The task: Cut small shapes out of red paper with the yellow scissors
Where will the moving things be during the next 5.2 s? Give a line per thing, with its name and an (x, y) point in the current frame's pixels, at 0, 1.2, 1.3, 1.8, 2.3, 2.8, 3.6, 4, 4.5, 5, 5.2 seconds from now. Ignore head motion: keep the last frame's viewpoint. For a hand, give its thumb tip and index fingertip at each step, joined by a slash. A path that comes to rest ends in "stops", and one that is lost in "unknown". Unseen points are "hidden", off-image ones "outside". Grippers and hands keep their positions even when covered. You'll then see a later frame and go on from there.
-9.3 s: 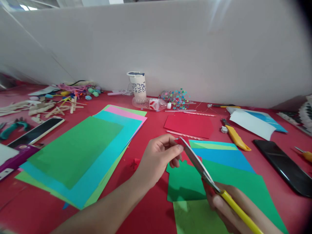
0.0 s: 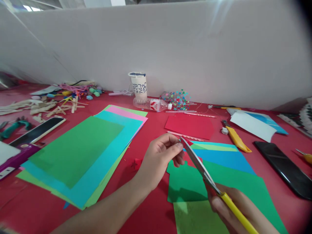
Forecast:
yellow-handled scissors: hidden (227, 182) (227, 179) (222, 179) (220, 176) (217, 180) (217, 178) (215, 178) (215, 178) (217, 174) (222, 175)
small red paper cutout: (181, 142) (179, 141) (177, 145) (206, 182) hidden hidden hidden hidden hidden hidden hidden
small red paper rectangle: hidden (183, 155) (183, 155) (183, 155) (183, 155) (183, 155) (183, 155) (183, 155) (182, 156) (197, 172) (204, 180)
left hand: (183, 144)/(183, 150) (178, 139)/(177, 144) (179, 143)/(178, 147) (205, 180)/(200, 181) (155, 142)/(156, 144) (206, 189)/(204, 189) (172, 160)/(173, 159) (178, 157)/(178, 150) (177, 159)/(180, 154) (196, 174)/(192, 170) (209, 183)/(200, 182)

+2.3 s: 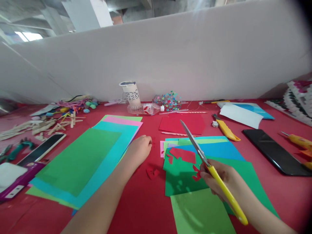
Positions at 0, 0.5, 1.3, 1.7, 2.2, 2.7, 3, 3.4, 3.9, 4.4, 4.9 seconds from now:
yellow-handled scissors: (209, 166) (206, 170) (205, 168) (204, 168) (203, 168) (205, 164) (210, 165) (211, 161) (208, 169) (207, 171) (206, 173)
small red paper rectangle: (177, 153) (177, 153) (177, 153) (177, 153) (176, 153) (188, 166) (194, 172) (190, 150) (172, 140) (167, 137) (168, 138)
left hand: (150, 144)/(152, 146) (195, 179)/(194, 180) (168, 159)/(168, 157) (172, 154)/(172, 148) (172, 156)/(175, 152) (187, 167)/(184, 164) (197, 173)/(191, 174) (192, 152)/(188, 153) (172, 141)/(169, 145) (165, 137)/(165, 141) (169, 139)/(171, 145)
right hand: (199, 177)/(203, 178) (196, 177)/(202, 181) (195, 173)/(205, 180) (196, 172)/(204, 179) (195, 173)/(205, 180) (195, 169)/(203, 176) (198, 171)/(206, 175) (200, 162)/(208, 174) (197, 177)/(208, 185) (197, 177)/(207, 187) (193, 179)/(206, 189)

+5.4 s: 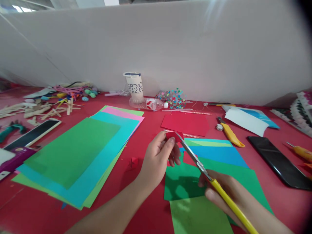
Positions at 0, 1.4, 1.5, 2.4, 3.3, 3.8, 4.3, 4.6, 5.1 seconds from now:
small red paper rectangle: (174, 136) (173, 139) (173, 139) (173, 139) (177, 140) (180, 140) stops
left hand: (175, 138)/(176, 147) (178, 142)/(178, 150) (178, 141)/(177, 150) (177, 141)/(178, 151) (175, 138)/(174, 146) (179, 143)/(177, 150) (180, 143)/(177, 152) stops
right hand: (200, 189)/(204, 193) (207, 185)/(212, 200) (206, 185)/(213, 200) (203, 185)/(214, 199) (206, 186)/(215, 198) (210, 189)/(220, 203) (205, 186)/(215, 200) (203, 185)/(211, 201) (203, 185)/(206, 203)

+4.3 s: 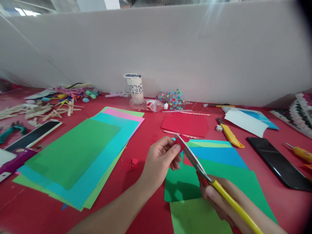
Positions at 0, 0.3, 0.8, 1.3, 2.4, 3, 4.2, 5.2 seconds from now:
small red paper rectangle: (179, 144) (179, 144) (179, 143) (178, 142) (170, 134) (171, 135) stops
left hand: (180, 144)/(177, 153) (181, 144)/(179, 154) (181, 144)/(179, 153) (180, 144)/(179, 151) (172, 137)/(171, 144) (174, 138)/(171, 148) (176, 140)/(173, 149) (175, 140)/(173, 149)
right hand: (205, 186)/(215, 201) (203, 186)/(211, 201) (203, 186)/(206, 203) (202, 185)/(210, 203) (200, 188)/(209, 200) (204, 189)/(212, 202) (203, 188)/(208, 203) (201, 186)/(211, 201)

